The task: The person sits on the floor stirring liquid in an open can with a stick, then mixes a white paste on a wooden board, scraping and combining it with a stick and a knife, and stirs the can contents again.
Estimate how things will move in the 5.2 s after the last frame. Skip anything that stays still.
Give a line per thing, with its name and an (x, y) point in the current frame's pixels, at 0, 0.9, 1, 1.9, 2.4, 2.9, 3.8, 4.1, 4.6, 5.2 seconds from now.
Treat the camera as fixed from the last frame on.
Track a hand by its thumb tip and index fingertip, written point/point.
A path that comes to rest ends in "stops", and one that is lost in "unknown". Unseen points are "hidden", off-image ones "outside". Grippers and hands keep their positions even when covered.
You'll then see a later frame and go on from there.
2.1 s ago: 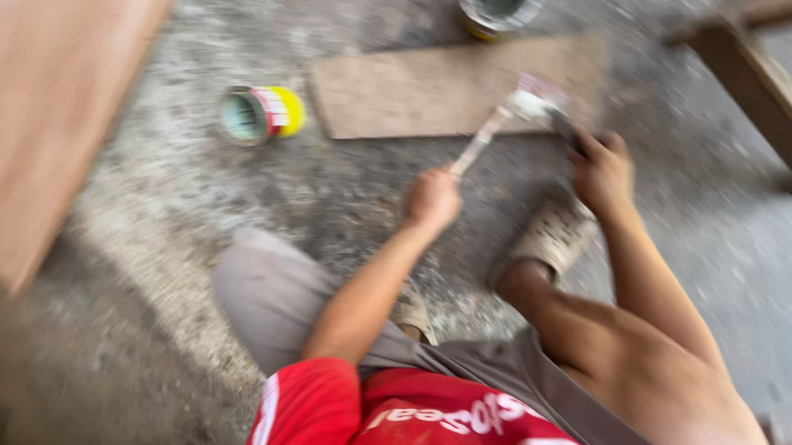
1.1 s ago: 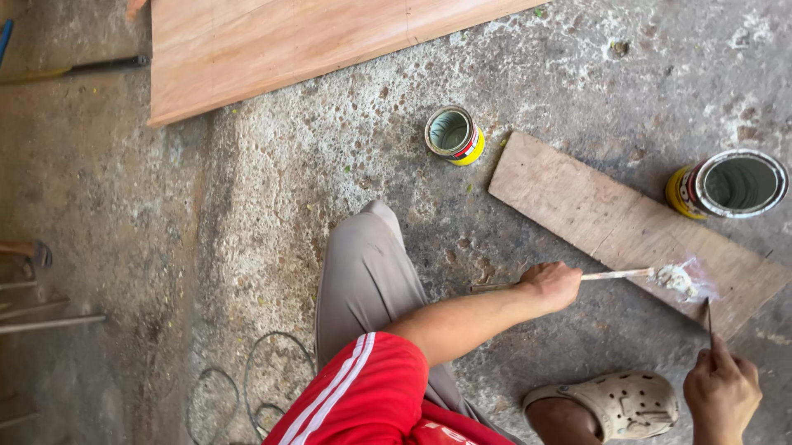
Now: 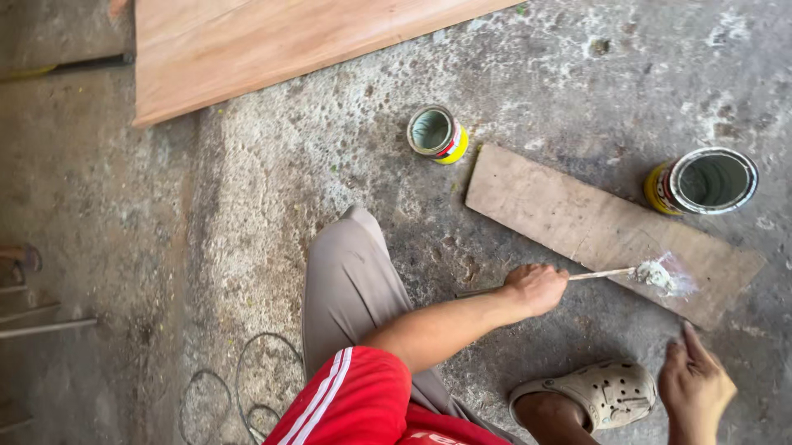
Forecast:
metal knife: hidden (613, 308) (598, 313) (618, 311) (634, 310) (633, 299) (619, 288) stops
left hand: (565, 277)/(564, 271) (549, 287)/(550, 284) (544, 285)/(549, 282) (549, 286)/(558, 276) (558, 282)/(549, 283) (554, 272)/(549, 279) (557, 268)/(547, 280) (557, 268)/(546, 274) (555, 270)/(551, 271) (541, 288)/(535, 295)
right hand: (681, 345)/(692, 332) (608, 332)/(609, 323) (603, 341)/(602, 330) (619, 343)/(628, 319) (627, 341)/(636, 314) (628, 311)/(634, 290) (629, 306)/(631, 289) (631, 307)/(634, 293) (632, 317)/(632, 301) (632, 316)/(631, 300)

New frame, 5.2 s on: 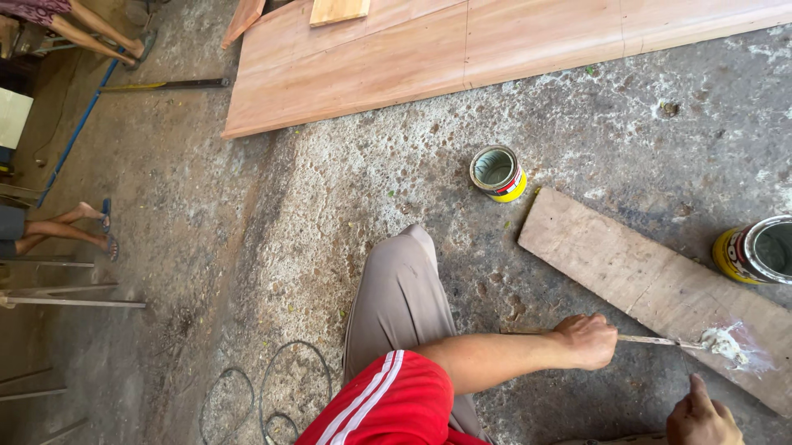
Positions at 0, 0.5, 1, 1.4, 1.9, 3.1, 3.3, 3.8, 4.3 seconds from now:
metal knife: (688, 367) (698, 370) (687, 365) (690, 366) (682, 364) (702, 368) stops
right hand: (701, 395)/(700, 377) (700, 390)/(700, 374) (699, 387)/(698, 369) (697, 387)/(700, 368) (697, 384)/(696, 367) (713, 383)/(714, 366) stops

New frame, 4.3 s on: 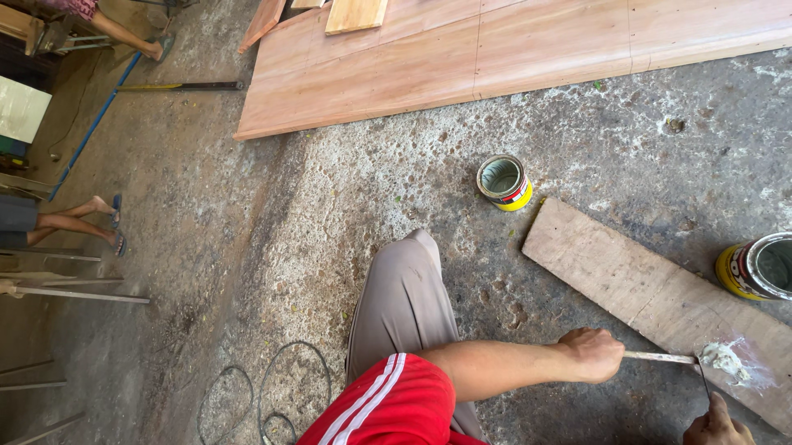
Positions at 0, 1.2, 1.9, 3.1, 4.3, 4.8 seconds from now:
long wooden stirring stick: (627, 354) (624, 346) (624, 347) (611, 355) (613, 359) (607, 361)
metal knife: (705, 383) (700, 371) (693, 370) (704, 385) (691, 386) (715, 394)
left hand: (606, 354)/(597, 367) (599, 349)/(593, 361) (607, 352)/(598, 361) (603, 358)/(601, 349) (613, 362)/(613, 358) (606, 360)/(607, 362)
right hand: (714, 403)/(718, 382) (709, 385)/(711, 364) (688, 377)/(686, 358) (695, 410)/(711, 383) (701, 419)/(706, 391) (711, 426)/(723, 399)

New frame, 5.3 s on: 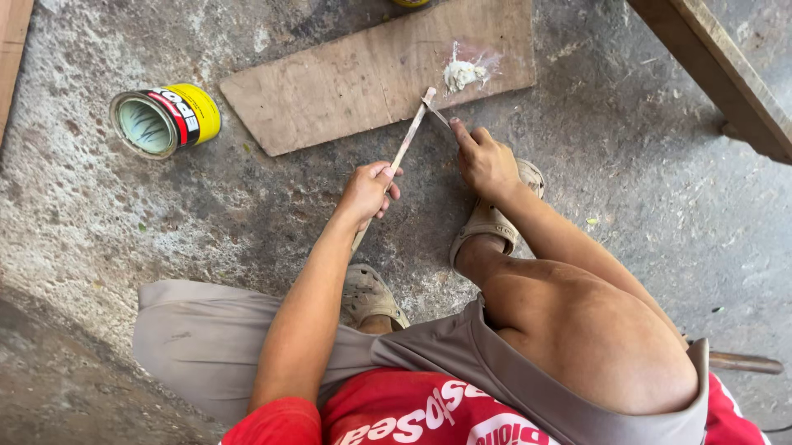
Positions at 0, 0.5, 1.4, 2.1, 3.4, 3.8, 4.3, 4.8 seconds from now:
long wooden stirring stick: (395, 167) (396, 167) (396, 164) (389, 150) (402, 157) stops
metal knife: (443, 120) (449, 111) (450, 107) (463, 91) (477, 107) (456, 123) (459, 128) (443, 124)
left hand: (391, 168)/(402, 171) (391, 167)/(403, 173) (391, 166)/(404, 171) (386, 153)/(402, 156) (399, 161)/(397, 167) (401, 169)/(401, 175) (400, 167)/(399, 171) (401, 166)/(400, 168)
right hand: (464, 140)/(454, 112) (465, 140)/(456, 108) (467, 137)/(456, 111) (475, 112)/(465, 91) (489, 121)/(485, 101) (463, 136)/(461, 115) (468, 146)/(465, 122) (475, 152)/(453, 123)

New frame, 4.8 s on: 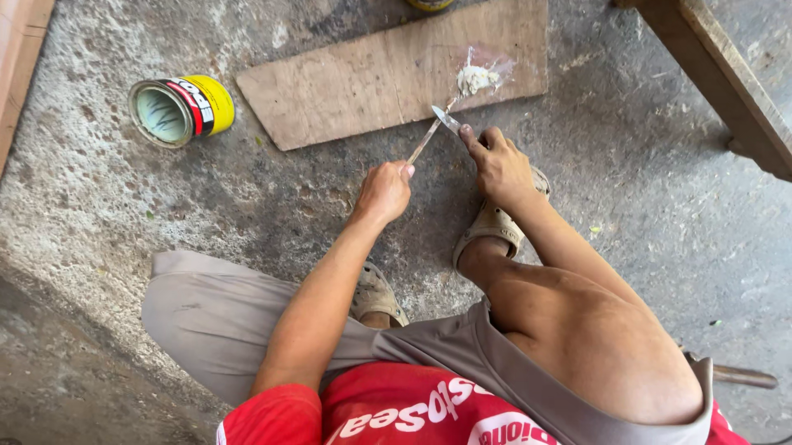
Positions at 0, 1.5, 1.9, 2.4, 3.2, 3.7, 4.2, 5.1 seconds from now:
long wooden stirring stick: (412, 159) (404, 158) (421, 157) (375, 147) (348, 131) (368, 129) (365, 134) (367, 137)
metal knife: (454, 126) (464, 127) (483, 123) (493, 112) (509, 92) (519, 98) (513, 115) (511, 87)
left hand: (409, 166)/(408, 168) (404, 168)/(399, 162) (420, 164)/(429, 166) (388, 139)/(391, 139) (342, 139)/(338, 129) (371, 135)/(355, 114) stops
right hand: (485, 156)/(464, 125) (488, 149)/(478, 131) (499, 148)/(491, 130) unknown

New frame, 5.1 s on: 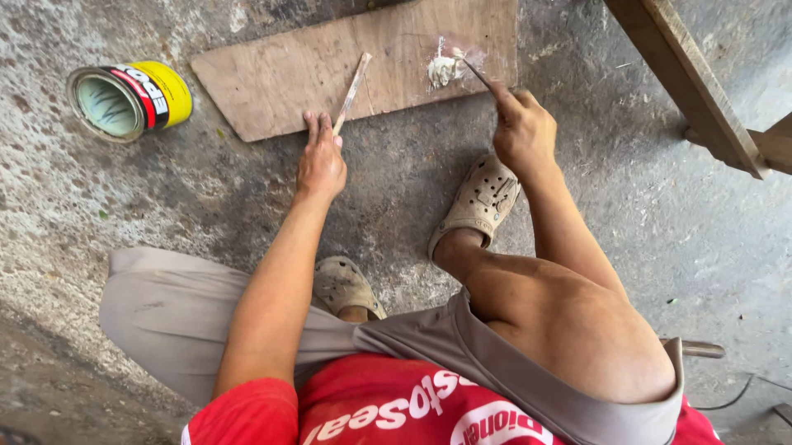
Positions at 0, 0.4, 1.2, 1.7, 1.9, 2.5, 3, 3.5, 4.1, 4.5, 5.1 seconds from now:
long wooden stirring stick: (338, 127) (337, 126) (364, 120) (488, 35) (524, 63) (545, 85) (504, 31) (423, 47) (374, 76) (363, 86) (362, 95)
metal knife: (480, 77) (483, 89) (489, 99) (485, 104) stops
open yellow epoxy can with dark contents: outside outside outside outside outside outside (260, 93) (256, 105) (286, 86) (306, 82) (310, 85)
left hand: (341, 131)/(324, 103) (340, 131)/(324, 102) (363, 133)/(371, 124) (510, 44)/(527, 36) outside outside (308, 127)/(202, 25) (315, 139)/(213, 16) (338, 110)/(264, 14) (339, 128)/(283, 34) (340, 135)/(295, 50)
right hand: (499, 102)/(483, 84) (508, 112)/(498, 92) (486, 128)/(505, 92) (469, 125)/(464, 122) (520, 99)/(514, 99) (533, 103)/(525, 94) (531, 28)/(525, 15) (457, 41)/(469, 54) (394, 97)/(397, 74) (388, 101)/(371, 53) (386, 109)/(400, 108)

